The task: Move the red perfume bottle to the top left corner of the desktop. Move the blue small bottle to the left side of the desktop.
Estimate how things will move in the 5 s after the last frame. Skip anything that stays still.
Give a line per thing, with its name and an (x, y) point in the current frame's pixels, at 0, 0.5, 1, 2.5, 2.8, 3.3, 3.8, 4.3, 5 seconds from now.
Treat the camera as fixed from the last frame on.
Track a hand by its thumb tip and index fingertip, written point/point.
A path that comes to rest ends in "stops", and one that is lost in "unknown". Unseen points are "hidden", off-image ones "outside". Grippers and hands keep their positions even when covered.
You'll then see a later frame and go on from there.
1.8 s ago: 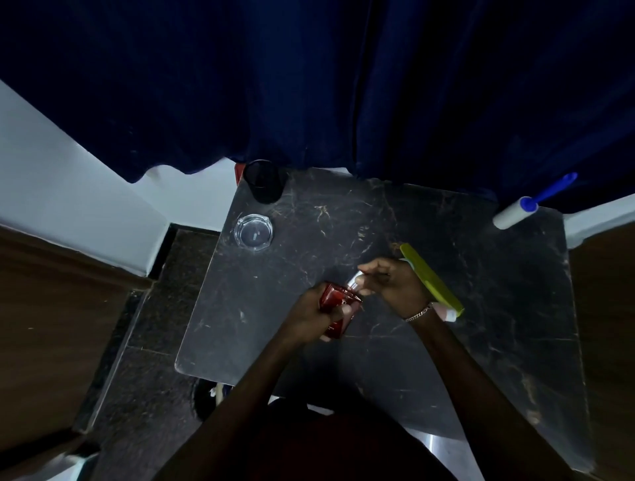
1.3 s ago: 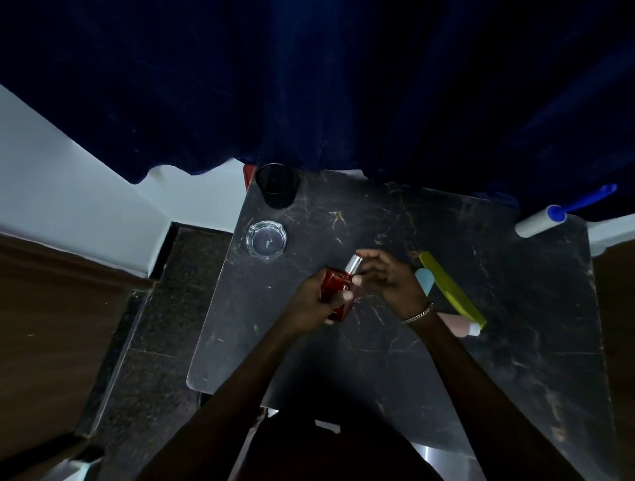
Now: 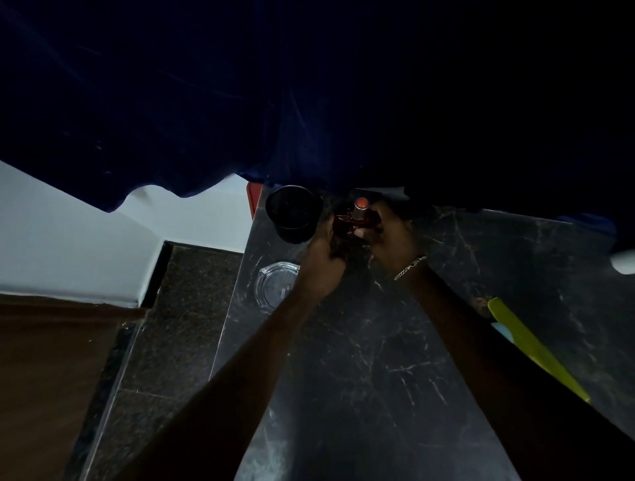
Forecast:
small light blue bottle: (503, 335) (503, 335) (503, 335) (397, 303) (363, 276) (352, 273) stops
left hand: (344, 260)/(339, 216) (363, 275)/(350, 245) (446, 410)/(424, 352) (380, 333)/(385, 322) (345, 309)/(354, 284) (344, 311)/(345, 275) (348, 318)/(338, 279) (409, 410)/(398, 357) (535, 439)/(531, 387)
right hand: (360, 232)/(362, 214) (374, 267)/(401, 224) (476, 424)/(507, 372) (393, 333)/(405, 318) (361, 298)/(375, 262) (357, 290)/(364, 263) (364, 305)/(373, 276) (443, 422)/(461, 373) (574, 456)/(568, 416)

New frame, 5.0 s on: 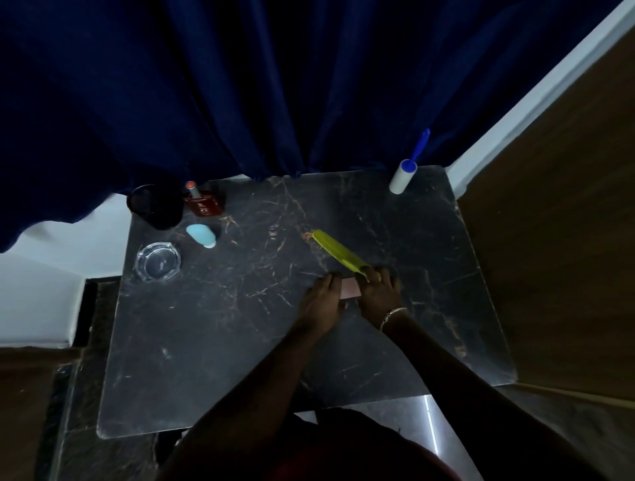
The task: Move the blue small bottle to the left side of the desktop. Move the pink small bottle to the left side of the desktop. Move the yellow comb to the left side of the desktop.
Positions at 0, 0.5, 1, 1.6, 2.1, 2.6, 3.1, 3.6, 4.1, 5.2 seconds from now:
small pink bottle: (350, 288) (342, 295) (276, 279) (203, 261) (199, 266) stops
yellow comb: (345, 257) (345, 257) (345, 257) (345, 257) (345, 257) (345, 257) (345, 257) (345, 257) (341, 259) (268, 274)
left hand: (343, 306)/(338, 277) (333, 298)/(337, 285) (267, 296)/(269, 287) (194, 274)/(199, 264) (196, 280)/(196, 267) (186, 283)/(181, 271) (261, 302)/(249, 281) (322, 281)/(306, 264) (306, 279)/(304, 283) (258, 291)/(256, 278)
right hand: (365, 307)/(362, 286) (353, 305)/(353, 283) (267, 298)/(284, 284) (206, 269)/(208, 261) (201, 273)/(204, 263) (215, 282)/(219, 252) (293, 300)/(304, 273) (352, 276)/(357, 255) (343, 278)/(346, 275) (273, 284)/(274, 270)

